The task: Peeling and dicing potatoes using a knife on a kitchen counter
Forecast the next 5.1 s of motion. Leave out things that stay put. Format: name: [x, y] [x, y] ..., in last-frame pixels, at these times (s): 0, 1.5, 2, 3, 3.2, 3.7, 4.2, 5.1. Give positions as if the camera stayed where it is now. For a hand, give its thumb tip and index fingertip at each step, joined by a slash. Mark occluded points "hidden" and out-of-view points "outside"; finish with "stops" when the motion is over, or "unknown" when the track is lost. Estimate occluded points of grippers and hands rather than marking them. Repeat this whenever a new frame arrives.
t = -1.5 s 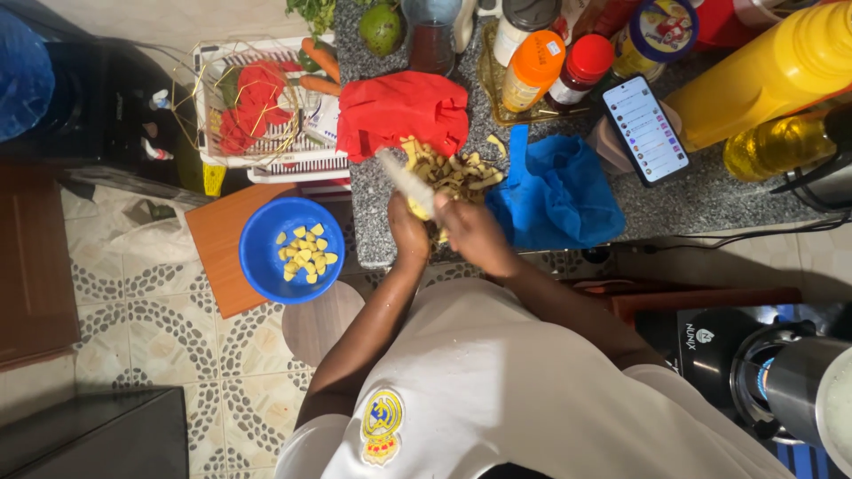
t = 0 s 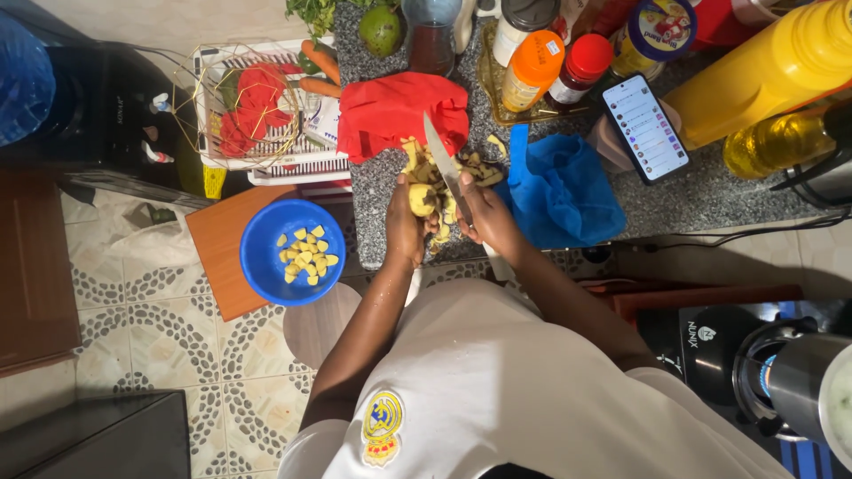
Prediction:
large kitchen knife with white handle: [457, 190] [453, 192] [446, 199] [444, 204] [446, 204] [441, 208] [447, 195] [439, 202]
potato: [422, 200] [429, 207] [432, 210] [436, 212] [438, 210] [427, 204] [427, 203] [415, 200]
left hand: [400, 176]/[422, 192] [419, 185]/[433, 196] [416, 186]/[428, 187] [416, 185]/[435, 184] [417, 185]/[435, 186] [414, 181]/[432, 178] [406, 179]/[425, 199] [394, 180]/[423, 182]
right hand: [464, 179]/[453, 221] [432, 222]/[453, 191] [429, 231]/[455, 206] [433, 223]/[448, 232] [433, 218]/[454, 230] [436, 209]/[456, 241] [422, 216]/[449, 208] [447, 186]/[451, 231]

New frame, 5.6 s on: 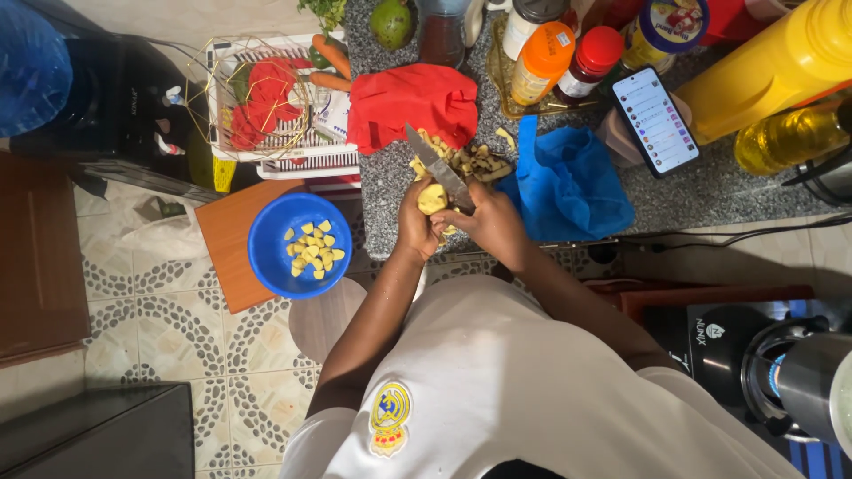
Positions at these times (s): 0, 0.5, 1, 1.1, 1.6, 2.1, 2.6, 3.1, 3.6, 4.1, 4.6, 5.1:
large kitchen knife with white handle: [458, 192] [450, 197] [447, 194] [447, 196] [477, 167] [460, 190] [448, 200] [493, 160] [460, 192] [454, 202] [459, 199] [486, 172]
potato: [433, 200] [432, 206] [429, 202] [427, 195] [432, 192] [441, 201] [437, 205] [440, 181] [443, 202] [440, 205] [425, 194] [426, 196]
left hand: [425, 178]/[440, 187] [429, 188]/[440, 198] [419, 177]/[431, 187] [413, 172]/[424, 179] [408, 161]/[454, 168] [431, 172]/[445, 166] [416, 180]/[431, 174] [421, 170]/[431, 167] [427, 177]/[434, 185] [423, 186]/[429, 174] [401, 180]/[419, 178] [408, 173]/[426, 181]
right hand: [437, 206]/[465, 179] [438, 211]/[464, 208] [439, 199]/[458, 226] [442, 201]/[455, 228] [466, 188]/[467, 185] [436, 208]/[456, 201] [437, 211]/[456, 232] [478, 170]/[484, 177] [432, 216]/[452, 213] [439, 204]/[457, 224] [485, 173]/[463, 232] [470, 196]/[476, 187]

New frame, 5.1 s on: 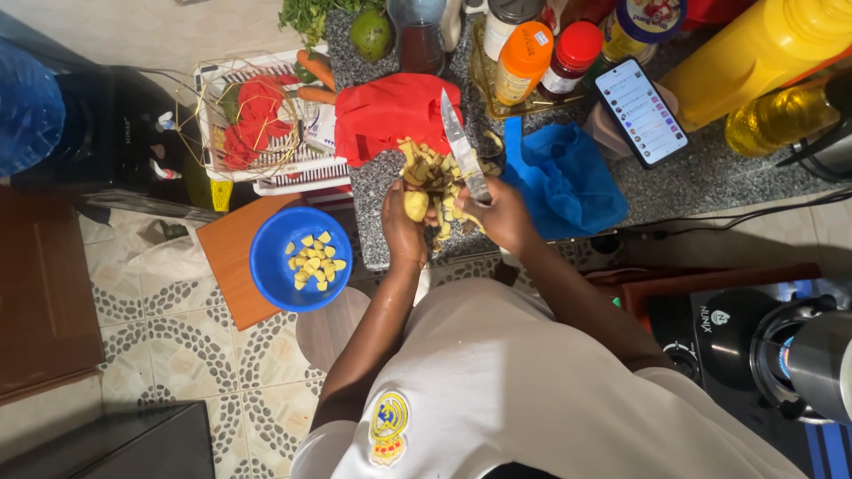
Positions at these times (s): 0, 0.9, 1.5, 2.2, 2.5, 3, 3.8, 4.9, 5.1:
large kitchen knife with white handle: [474, 176] [446, 191] [477, 168] [446, 198] [438, 202] [415, 206] [478, 184] [490, 177] [491, 179]
potato: [415, 205] [432, 215] [415, 213] [435, 221] [427, 221] [420, 218] [421, 190] [308, 281] [290, 284]
left hand: [396, 183]/[414, 190] [415, 185]/[433, 197] [395, 187]/[415, 195] [413, 190]/[429, 203] [406, 191]/[426, 184] [399, 194]/[430, 202] [409, 190]/[419, 153] [301, 277]/[302, 268] [280, 281]/[283, 275]
right hand: [460, 201]/[466, 191] [429, 234]/[443, 195] [463, 190]/[469, 175] [427, 243]/[441, 202] [425, 235]/[438, 220] [419, 229]/[425, 217] [496, 159]/[471, 205] [503, 167]/[487, 208] [505, 162]/[488, 208]

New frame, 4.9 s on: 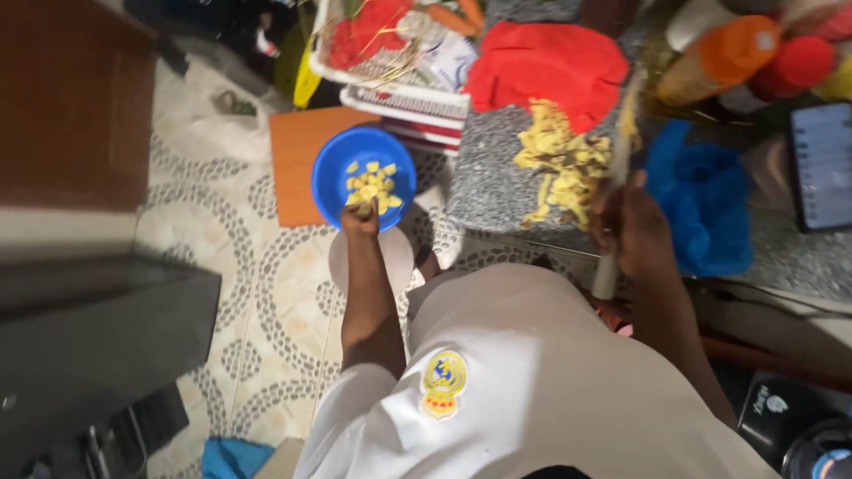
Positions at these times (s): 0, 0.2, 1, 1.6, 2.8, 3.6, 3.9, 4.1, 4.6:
large kitchen knife with white handle: [618, 180] [624, 183] [523, 177] [511, 187] [596, 201] [547, 176] [494, 180] [474, 172] [454, 173]
potato: [362, 208] [347, 205] [500, 193] [512, 202] [369, 208] hidden hidden hidden hidden
left hand: [358, 201]/[360, 193] [339, 198]/[343, 193] [498, 163]/[502, 154] [505, 179]/[515, 166] [356, 199]/[367, 197] [547, 242]/[535, 200] [539, 211]/[532, 208] [520, 199]/[523, 201] [502, 197]/[507, 198]
right hand: [638, 175]/[598, 211] [650, 171]/[605, 212] [495, 218]/[529, 175] [507, 215]/[515, 204] [609, 190]/[586, 238] [532, 204]/[544, 168] [618, 188]/[620, 187] [611, 194]/[652, 151] [668, 159]/[692, 154]

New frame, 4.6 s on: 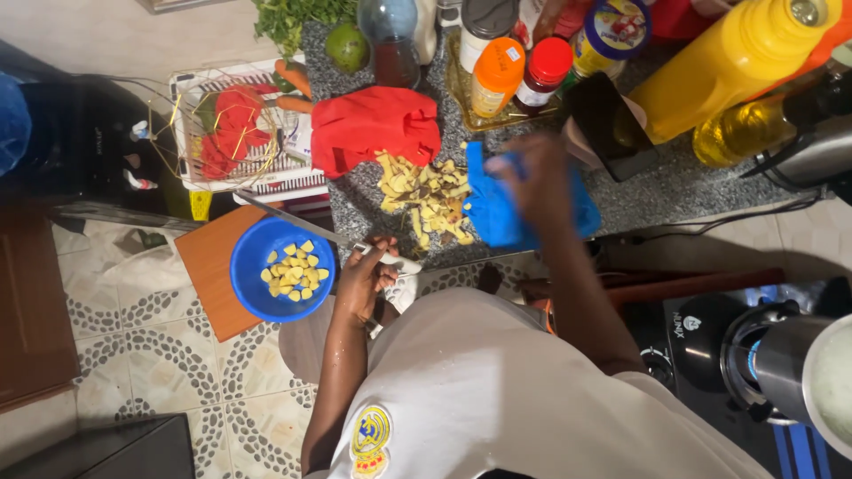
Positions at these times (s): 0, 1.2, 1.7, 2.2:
large kitchen knife with white handle: [333, 238] [316, 249] stops
left hand: [383, 242]/[392, 240] [366, 250]/[376, 247] stops
right hand: [488, 163]/[506, 152] [661, 97]/[676, 73] [675, 134]/[666, 122] [660, 135]/[664, 125]

